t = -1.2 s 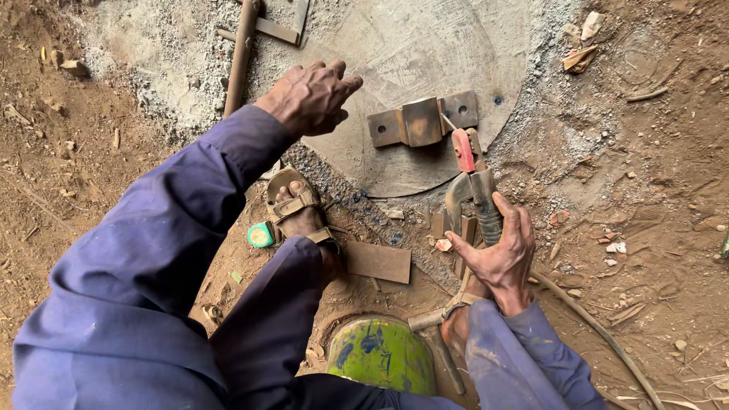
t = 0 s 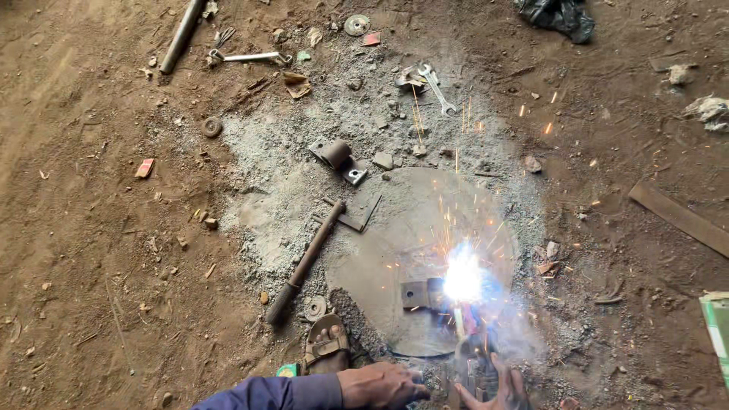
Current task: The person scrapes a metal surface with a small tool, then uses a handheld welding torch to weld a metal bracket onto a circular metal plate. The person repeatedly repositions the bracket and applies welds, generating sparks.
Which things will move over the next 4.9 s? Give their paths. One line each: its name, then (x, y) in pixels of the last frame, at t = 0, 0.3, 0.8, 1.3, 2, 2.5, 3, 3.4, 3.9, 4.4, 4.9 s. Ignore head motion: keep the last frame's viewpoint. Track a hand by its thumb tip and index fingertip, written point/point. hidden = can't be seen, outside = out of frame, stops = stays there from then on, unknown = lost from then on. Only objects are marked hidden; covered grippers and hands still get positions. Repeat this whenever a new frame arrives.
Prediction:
welding electrode holder with red tip: (470, 347) (473, 347) (474, 344) (478, 345) (492, 367) (490, 369) (490, 365) (487, 367) (488, 369) (501, 360) (488, 344)
left hand: (411, 399)/(426, 395) (412, 400)/(424, 395) (413, 400)/(429, 394) (418, 398)/(425, 391) outside outside outside/(433, 406) outside/(431, 407) outside outside outside
right hand: (461, 390)/(494, 357) (461, 388)/(494, 354) (462, 388)/(495, 351) (465, 387)/(497, 347) outside/(512, 382) outside/(509, 380) (472, 409)/(508, 375) outside/(509, 375) outside/(505, 375) (478, 403)/(517, 375) (467, 384)/(504, 358)

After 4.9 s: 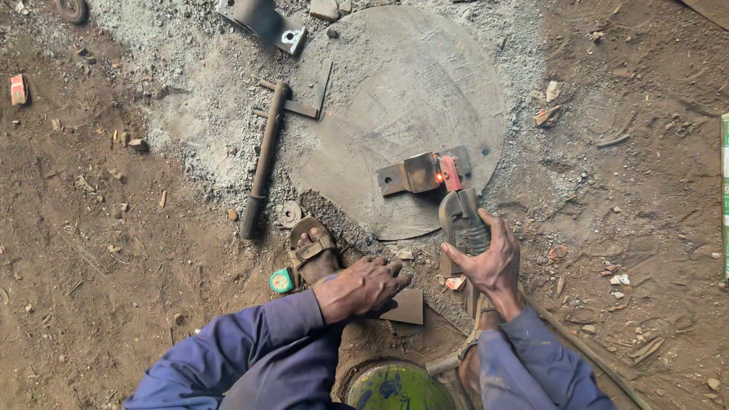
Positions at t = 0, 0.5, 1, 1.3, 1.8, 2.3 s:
welding electrode holder with red tip: (464, 203) (462, 203) (458, 208) (455, 203) (459, 203) (517, 193)
right hand: (445, 247)/(482, 213) (444, 244)/(481, 211) (443, 247)/(480, 211) (441, 245)/(474, 215) (441, 241)/(474, 206) (503, 227)/(529, 213)

